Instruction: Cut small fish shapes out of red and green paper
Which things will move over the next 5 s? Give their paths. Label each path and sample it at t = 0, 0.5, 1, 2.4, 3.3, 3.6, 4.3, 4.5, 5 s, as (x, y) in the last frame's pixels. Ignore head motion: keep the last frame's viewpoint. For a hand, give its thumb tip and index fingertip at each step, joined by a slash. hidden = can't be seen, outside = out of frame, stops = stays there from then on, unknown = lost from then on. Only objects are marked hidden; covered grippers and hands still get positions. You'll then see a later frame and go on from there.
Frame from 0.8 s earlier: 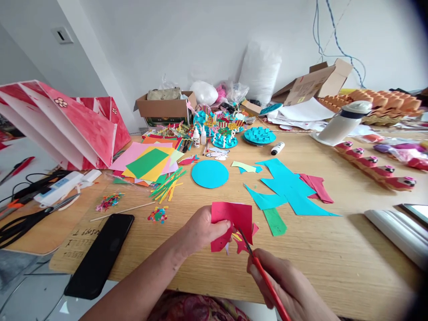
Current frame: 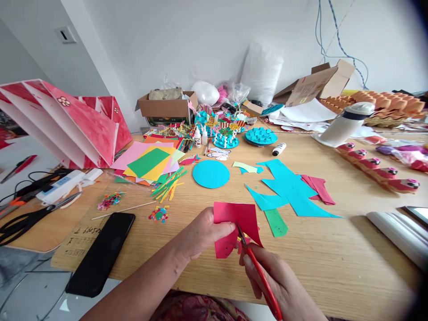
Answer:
red-handled scissors: (253, 265) (258, 268) (259, 268) (259, 270) stops
left hand: (241, 228)/(247, 229) (242, 228)/(250, 229) (240, 230)/(242, 233) (238, 230)/(237, 233) (239, 230)/(237, 235) (238, 232)/(240, 236) (241, 229)/(246, 233) (242, 229)/(248, 232) (241, 229)/(250, 231)
right hand: (239, 255)/(245, 277) (242, 255)/(253, 280) (243, 256)/(258, 281) (244, 260)/(260, 287) (244, 263)/(259, 290) (244, 262)/(259, 289) (246, 266)/(261, 294) (246, 266)/(261, 293) (246, 266)/(265, 288)

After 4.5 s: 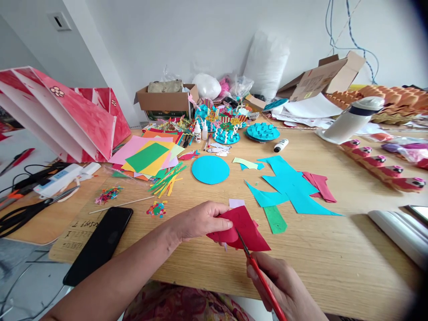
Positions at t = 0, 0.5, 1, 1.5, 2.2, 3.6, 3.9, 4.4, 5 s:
red-handled scissors: (256, 269) (257, 270) (254, 267) (249, 268) (253, 273) (253, 280) (253, 282) (255, 287) (255, 287)
red paper sheet with fish outline: (237, 228) (237, 228) (236, 224) (243, 226) (244, 228) (245, 232) (247, 233) (250, 234) (252, 234)
left hand: (241, 226)/(247, 229) (240, 226)/(249, 228) (239, 219)/(241, 218) (242, 217)/(242, 210) (242, 225)/(244, 213) (246, 224)/(247, 220) (245, 225)/(246, 221) (246, 226)/(248, 226) (247, 228)/(249, 228)
right hand: (244, 262)/(259, 289) (243, 263)/(262, 285) (243, 258)/(253, 283) (242, 250)/(234, 266) (243, 252)/(237, 273) (243, 253)/(237, 275) (244, 255)/(234, 272) (247, 258)/(233, 268) (247, 260)/(233, 268)

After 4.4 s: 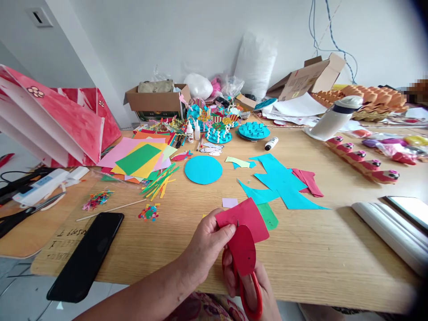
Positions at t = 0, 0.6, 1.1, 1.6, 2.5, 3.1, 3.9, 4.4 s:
red paper sheet with fish outline: (241, 233) (244, 233) (241, 233) (241, 234) (238, 233) (239, 239) (237, 248) (235, 249)
left hand: (237, 225)/(239, 225) (238, 227)/(240, 226) (235, 224)/(239, 220) (238, 228)/(241, 224) (236, 221)/(238, 228) (236, 225)/(240, 231) (239, 232)/(239, 236) (238, 235)/(234, 241)
right hand: (239, 257)/(226, 268) (239, 259)/(226, 268) (236, 258)/(231, 282) (237, 259)/(230, 276) (235, 257)/(229, 277) (238, 260)/(234, 282) (239, 266)/(228, 268) (233, 259)/(221, 263)

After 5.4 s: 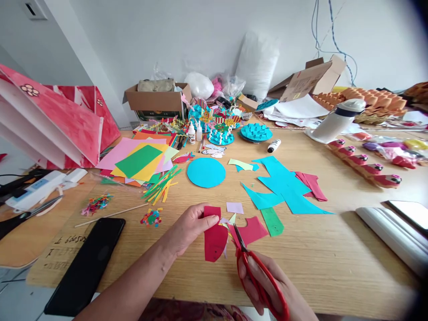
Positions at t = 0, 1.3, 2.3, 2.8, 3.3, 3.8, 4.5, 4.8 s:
red-handled scissors: (251, 267) (260, 205) (244, 206) (233, 222) (227, 234) (229, 236) (231, 242) (231, 242)
red paper sheet with fish outline: (215, 235) (209, 204) (211, 211) (211, 207) (212, 211) (214, 212) (217, 214) (217, 215)
left hand: (221, 218)/(218, 223) (207, 205)/(212, 205) (219, 190)/(213, 197) (213, 184)/(209, 191) (216, 187)/(211, 195) (216, 188)/(212, 196) (220, 189)/(214, 199) (221, 190)/(214, 199)
right hand: (246, 253)/(244, 279) (236, 202)/(244, 198) (220, 207)/(224, 204) (225, 212)/(226, 228) (220, 216)/(213, 238) (219, 216)/(216, 240) (219, 221)/(214, 238) (219, 221)/(216, 241)

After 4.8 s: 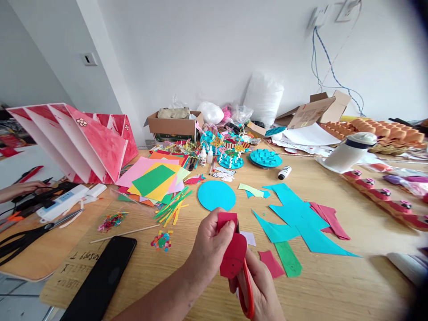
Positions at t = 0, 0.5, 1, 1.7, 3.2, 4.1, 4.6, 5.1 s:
red-handled scissors: (245, 279) (245, 279) (245, 283) (250, 289) (264, 230) (241, 268) (244, 268) (245, 269)
red paper sheet with fish outline: (231, 247) (232, 247) (229, 250) (232, 257) (220, 226) (217, 218) (221, 221) (222, 222)
left hand: (235, 221)/(227, 229) (236, 222)/(229, 230) (235, 227)/(230, 232) (238, 232)/(234, 237) (231, 226)/(225, 239) (226, 217)/(227, 228) (230, 220)/(230, 236) (232, 223)/(235, 236)
right hand: (233, 254)/(230, 276) (235, 257)/(229, 274) (234, 257)/(233, 281) (238, 267)/(233, 290) (243, 226)/(246, 227) (231, 250)/(227, 273) (233, 249)/(229, 270) (235, 251)/(229, 273)

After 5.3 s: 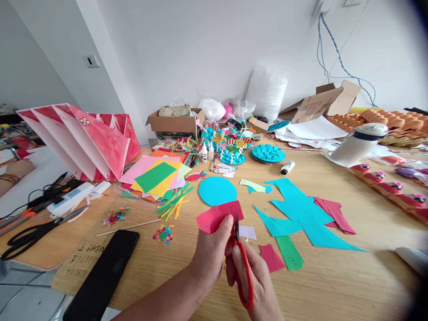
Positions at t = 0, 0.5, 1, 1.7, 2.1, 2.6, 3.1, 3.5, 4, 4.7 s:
red-handled scissors: (242, 260) (245, 265) (247, 269) (250, 274) (251, 274) (250, 275) (251, 274) (253, 277) stops
red paper sheet with fish outline: (220, 216) (220, 216) (222, 216) (225, 217) (226, 217) (225, 218) (227, 218) stops
left hand: (230, 216)/(232, 226) (231, 216)/(230, 212) (231, 217)/(231, 217) (233, 218)/(234, 228) (232, 221)/(235, 233) (234, 221)/(236, 230) (236, 222)/(239, 232) (237, 224)/(239, 234) stops
right hand: (233, 243)/(230, 267) (236, 247)/(238, 276) (238, 253)/(236, 278) (239, 255)/(239, 282) (239, 258)/(241, 284) (240, 259)/(234, 272) (239, 256)/(239, 281) (240, 258)/(239, 281) (240, 259)/(237, 280) (240, 258)/(239, 283)

